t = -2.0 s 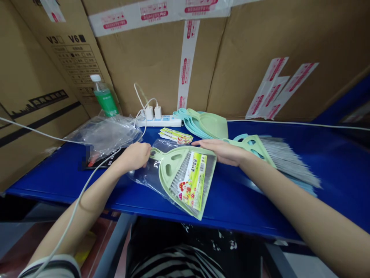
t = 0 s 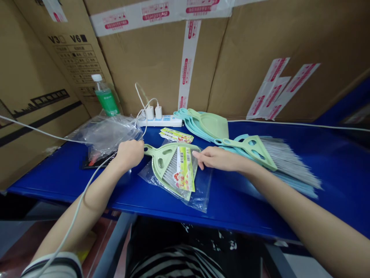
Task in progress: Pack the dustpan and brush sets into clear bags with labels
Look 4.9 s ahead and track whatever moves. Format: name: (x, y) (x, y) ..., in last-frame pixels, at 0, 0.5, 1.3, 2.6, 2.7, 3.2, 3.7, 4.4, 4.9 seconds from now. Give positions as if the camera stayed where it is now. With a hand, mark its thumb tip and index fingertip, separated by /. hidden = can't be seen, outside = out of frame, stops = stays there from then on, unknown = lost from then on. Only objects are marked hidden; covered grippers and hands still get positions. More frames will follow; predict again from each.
left hand: (138, 148)/(138, 150) (138, 148)/(138, 150) (138, 150)/(137, 152) (138, 147)/(138, 149) (139, 146)/(138, 148) (148, 144)/(145, 143) (160, 149)/(157, 153) (169, 160)/(170, 153) (170, 158)/(172, 151)
right hand: (190, 155)/(203, 171) (189, 154)/(201, 168) (190, 167)/(182, 159) (195, 148)/(190, 148) (195, 150)/(190, 149) (200, 157)/(195, 152) (209, 174)/(193, 146) (210, 179)/(192, 144) (213, 185)/(193, 144)

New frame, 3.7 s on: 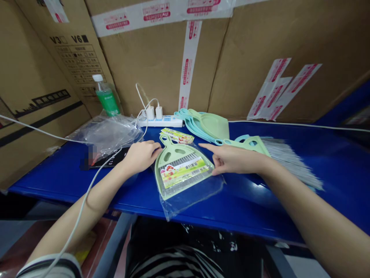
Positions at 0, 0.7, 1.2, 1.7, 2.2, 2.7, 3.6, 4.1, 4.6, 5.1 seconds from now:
green dustpan and brush set in clear bag with label: (180, 167) (181, 167) (183, 167) (184, 164) (188, 160) stops
left hand: (160, 150)/(157, 153) (170, 160)/(171, 154) (171, 159)/(173, 152) (168, 157)/(174, 152) (173, 160)/(176, 153) (174, 173)/(176, 174) (169, 172)/(171, 178) (163, 172)/(170, 178) (160, 173)/(166, 179) (159, 174)/(166, 178)
right hand: (210, 174)/(193, 146) (210, 180)/(192, 144) (213, 186)/(194, 144) (214, 186)/(197, 144) (215, 180)/(193, 150) (200, 169)/(189, 146) (200, 176)/(191, 146) (200, 176)/(191, 147) (201, 177)/(190, 147) (203, 178)/(191, 149)

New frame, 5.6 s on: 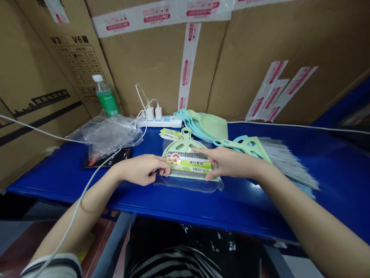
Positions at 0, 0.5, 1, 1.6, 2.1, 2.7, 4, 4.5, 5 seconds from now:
left hand: (151, 175)/(164, 181) (163, 182)/(165, 181) (168, 174)/(164, 180) (168, 170)/(164, 175) (172, 168)/(167, 172) (171, 168)/(163, 175) (161, 166)/(165, 169) (161, 165)/(168, 172) (163, 167)/(182, 170)
right hand: (203, 179)/(190, 149) (204, 178)/(189, 150) (204, 178)/(189, 150) (204, 177)/(189, 150) (204, 178)/(189, 151) (202, 172)/(186, 154) (213, 173)/(186, 158) (210, 172)/(186, 160) (205, 175)/(186, 161)

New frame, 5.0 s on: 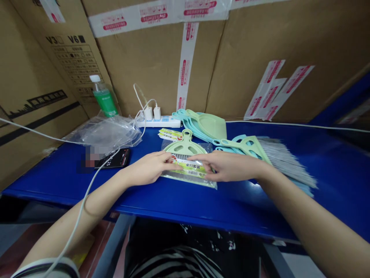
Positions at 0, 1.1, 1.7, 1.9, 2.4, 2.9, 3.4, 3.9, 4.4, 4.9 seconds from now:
left hand: (162, 167)/(181, 171) (162, 169)/(181, 171) (162, 169)/(181, 171) (163, 169)/(181, 171) (160, 165)/(173, 171) (149, 161)/(163, 169) (151, 161)/(158, 169) (167, 164)/(157, 170) (162, 165)/(157, 169) (160, 165)/(156, 170)
right hand: (205, 175)/(185, 161) (200, 168)/(183, 172) (203, 170)/(185, 173) (201, 169)/(182, 171) (214, 169)/(198, 177) (219, 167)/(208, 179) (217, 166)/(208, 179) (213, 171)/(212, 178) (205, 171)/(207, 169) (210, 169)/(207, 168)

